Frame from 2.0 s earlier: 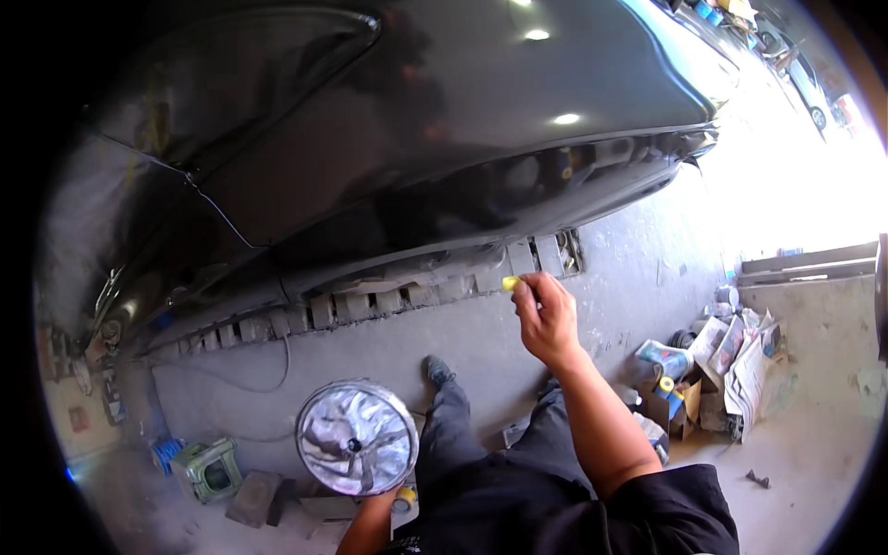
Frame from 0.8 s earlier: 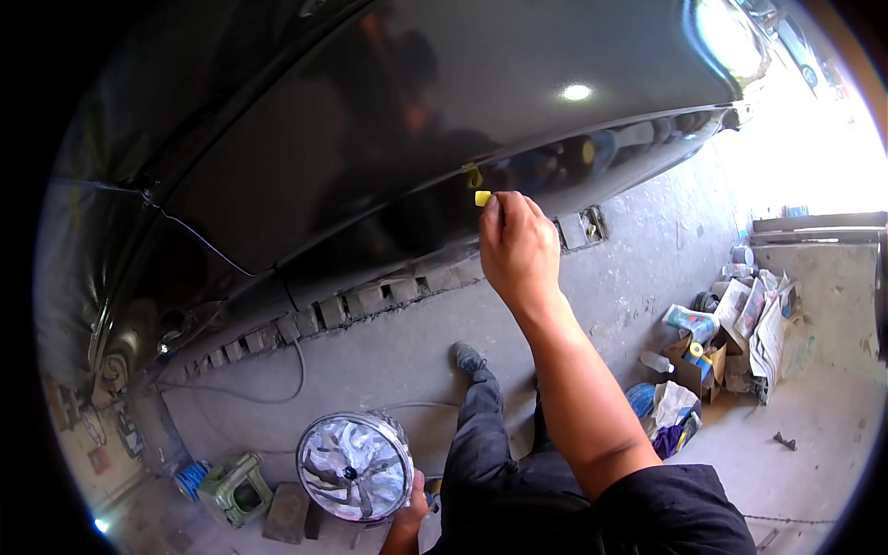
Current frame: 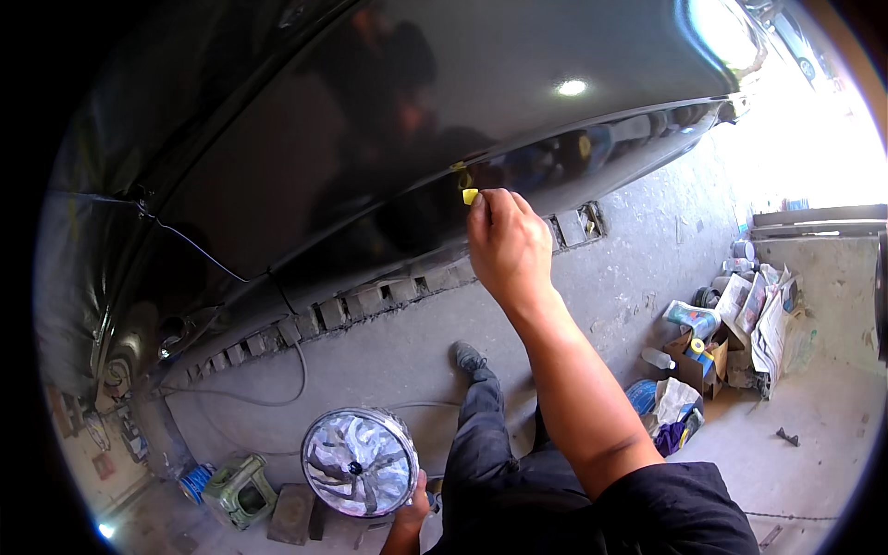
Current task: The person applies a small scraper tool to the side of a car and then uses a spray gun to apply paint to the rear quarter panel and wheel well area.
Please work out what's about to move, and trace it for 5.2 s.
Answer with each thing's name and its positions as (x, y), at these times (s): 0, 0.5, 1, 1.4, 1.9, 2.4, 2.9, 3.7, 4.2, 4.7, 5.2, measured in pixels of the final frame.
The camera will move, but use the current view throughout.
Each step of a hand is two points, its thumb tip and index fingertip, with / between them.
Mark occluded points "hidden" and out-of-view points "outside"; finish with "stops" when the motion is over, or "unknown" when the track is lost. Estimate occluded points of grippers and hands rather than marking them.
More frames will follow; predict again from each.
small yellow scraper: (470, 196) (439, 242) (419, 254) (422, 255) (458, 291) hidden hidden hidden hidden hidden hidden
paint spray gun with cup: (361, 465) (358, 464) (357, 464) (357, 464) (354, 460) (377, 432) (409, 434) (830, 284) hidden hidden hidden
black air hose: (277, 402) (277, 402) (277, 402) (277, 402) (277, 402) (277, 402) (277, 402) (277, 402) (277, 402) (679, 358) (648, 347)
left hand: (418, 473)/(413, 476) (418, 473)/(412, 477) (416, 475)/(409, 476) (418, 476)/(411, 479) (415, 472)/(410, 476) (425, 466)/(420, 472) (493, 497)/(490, 503) (758, 425)/(757, 391) (849, 383)/(857, 319) (654, 379)/(635, 375) (599, 384)/(575, 396)
right hand: (478, 200)/(487, 207) (457, 246)/(459, 245) (435, 259)/(445, 265) (437, 260)/(447, 269) (472, 301)/(482, 301) (596, 427)/(602, 427) (606, 417)/(608, 413) (704, 456)/(768, 374) (857, 332)/(873, 309) unknown

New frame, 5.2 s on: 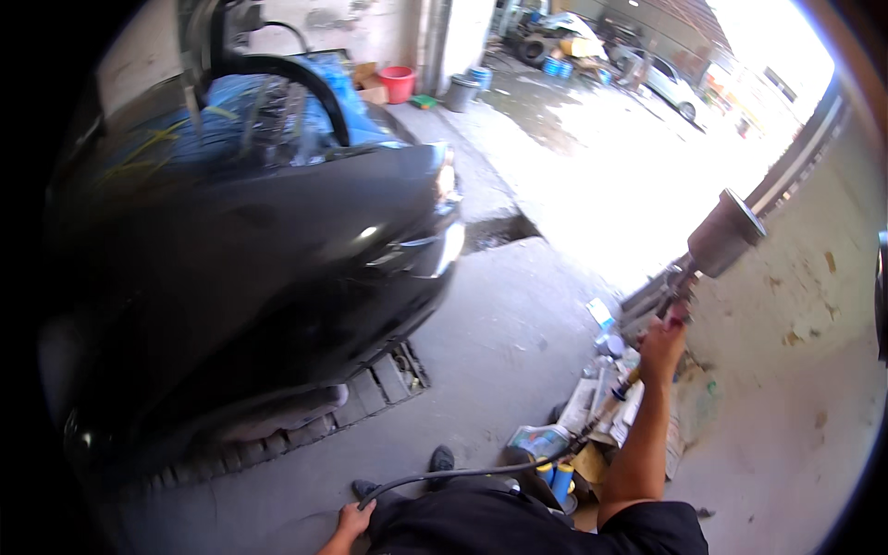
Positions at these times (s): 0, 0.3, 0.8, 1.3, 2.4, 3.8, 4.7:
paint spray gun with cup: (702, 259) (665, 260) (294, 234) (138, 287) (227, 212) (408, 110) (98, 267)
black air hose: (423, 477) (374, 489) (330, 497) (317, 499) (329, 493) (385, 448) (337, 490)
left hand: (373, 502)/(366, 512) (352, 505)/(347, 512) (303, 510)/(302, 513) (285, 509)/(284, 515) (299, 502)/(294, 504) (348, 469)/(338, 472) (304, 510)/(301, 513)
right hand: (653, 320)/(659, 324) (628, 327)/(630, 327) (316, 365)/(319, 335) (170, 383)/(172, 371) (247, 304)/(262, 296) (420, 184)/(426, 172) (131, 334)/(140, 325)

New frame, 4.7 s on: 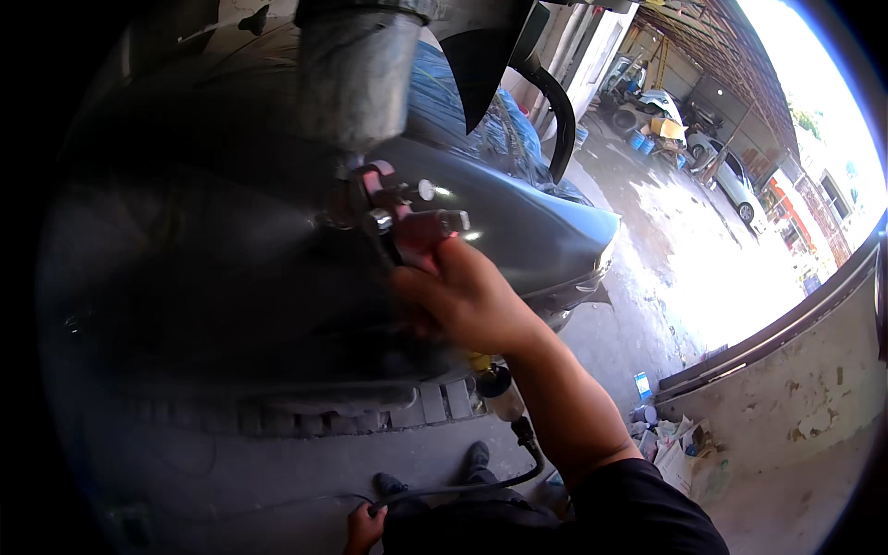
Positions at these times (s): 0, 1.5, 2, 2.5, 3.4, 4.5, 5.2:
paint spray gun with cup: (368, 160) (405, 88) (624, 181) (443, 156) (425, 93) (507, 85) (120, 118)
black air hose: (430, 491) (450, 475) (437, 478) (379, 481) (370, 478) (400, 471) (370, 467)
left hand: (386, 508)/(375, 511) (404, 496)/(390, 494) (395, 492)/(380, 488) (335, 488)/(324, 488) (326, 480)/(317, 477) (353, 480)/(343, 475) (323, 485)/(316, 482)
right hand: (409, 276)/(415, 270) (454, 192)/(452, 181) (616, 268)/(613, 250) (437, 268)/(446, 263) (418, 207)/(438, 190) (517, 166)/(533, 146) (137, 198)/(150, 170)

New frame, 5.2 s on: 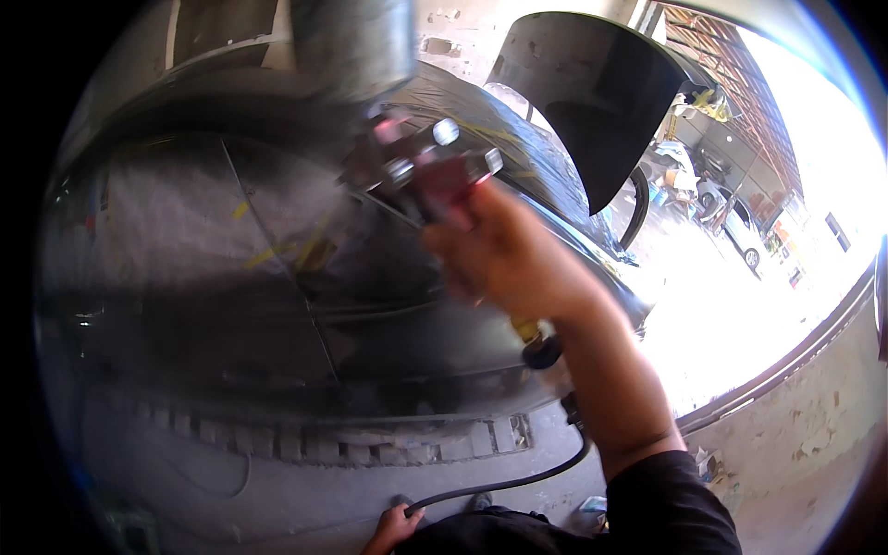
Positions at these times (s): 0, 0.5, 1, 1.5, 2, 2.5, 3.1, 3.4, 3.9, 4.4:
paint spray gun with cup: (386, 118) (601, 164) (656, 197) (704, 313) (703, 296) (721, 286) (715, 265) (712, 277) (726, 280) (704, 317)
black air hose: (469, 491) (471, 499) (457, 498) (482, 509) (559, 495) (595, 482) (602, 479) (599, 484) (595, 489) (589, 497)
left hand: (424, 511)/(409, 509) (426, 513)/(411, 512) (416, 510)/(403, 512) (451, 511)/(434, 509) (526, 502)/(508, 500) (571, 490)/(551, 493) (577, 487)/(559, 490) (572, 494)/(555, 498) (570, 509)/(551, 516) (574, 514)/(558, 524)
right hand: (434, 236)/(430, 205) (603, 258)/(603, 245) (650, 283)/(657, 259) (695, 381)/(696, 359) (704, 344)/(700, 336) (719, 318)/(717, 316) (715, 298)/(713, 292) (719, 314)/(716, 312) (721, 304)/(720, 303) (713, 345)/(706, 340)

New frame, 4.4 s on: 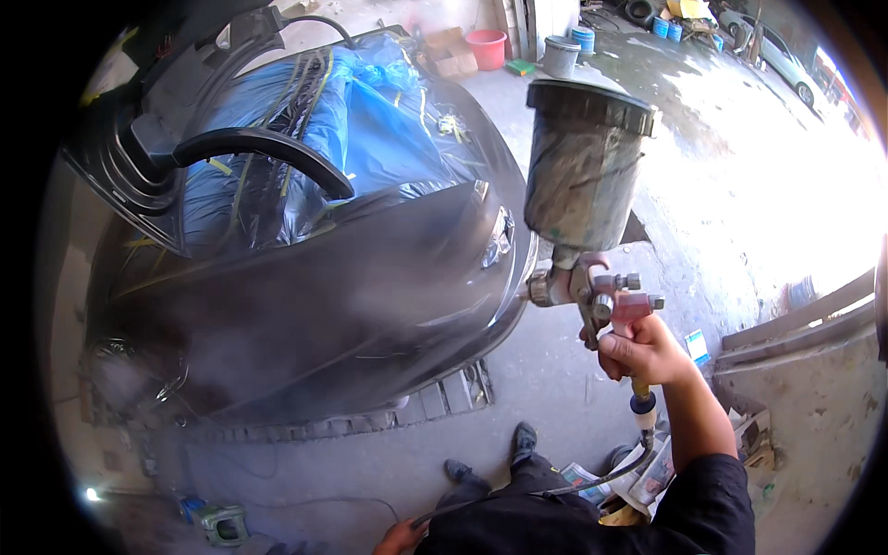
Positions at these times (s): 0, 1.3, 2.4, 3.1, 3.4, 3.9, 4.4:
paint spray gun with cup: (577, 247) (628, 211) (150, 395) (181, 400) (254, 438) (170, 420) (153, 417)
black air hose: (479, 501) (460, 487) (381, 531) (381, 530) (364, 521) (329, 529) (344, 530)
left hand: (427, 523)/(421, 525) (416, 515)/(406, 516) (352, 551)/(355, 554) outside/(353, 554) (336, 534)/(336, 532) (303, 537)/(305, 539) (314, 542)/(314, 544)
right hand: (604, 331)/(595, 308) (623, 298)/(626, 295) (184, 437)/(178, 420) (216, 458)/(217, 448) (291, 488)/(306, 476) (194, 463)/(201, 455) (181, 455)/(185, 455)

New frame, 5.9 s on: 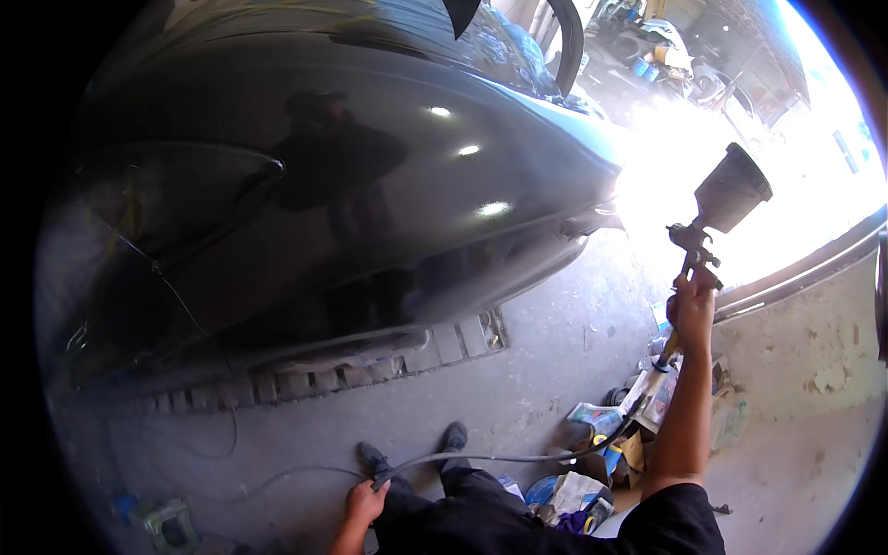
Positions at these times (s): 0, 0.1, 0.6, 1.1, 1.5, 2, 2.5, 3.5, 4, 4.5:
paint spray gun with cup: (708, 222) (718, 225) (539, 310) (362, 358) (647, 304) (701, 269) (597, 262) (609, 325) (364, 427) (554, 356)
black air hose: (444, 455) (450, 451) (393, 496) (374, 526) (409, 488) (439, 462) (442, 479) (416, 474) (353, 522) (384, 508)
left hand: (389, 484)/(377, 487) (399, 481)/(386, 485) (347, 527)/(338, 534) outside (366, 524)/(353, 530) (392, 498)/(380, 509) (384, 520)/(371, 529) (371, 512)/(361, 519) outside (347, 552)/outside
right hand: (681, 278)/(684, 283) (690, 273)/(691, 277) (491, 394)/(499, 382) (344, 436)/(347, 424) (595, 346)/(596, 354) (666, 320)/(660, 312) (589, 335)/(577, 327) (565, 367)/(564, 366) (349, 464)/(343, 466) (503, 398)/(506, 389)

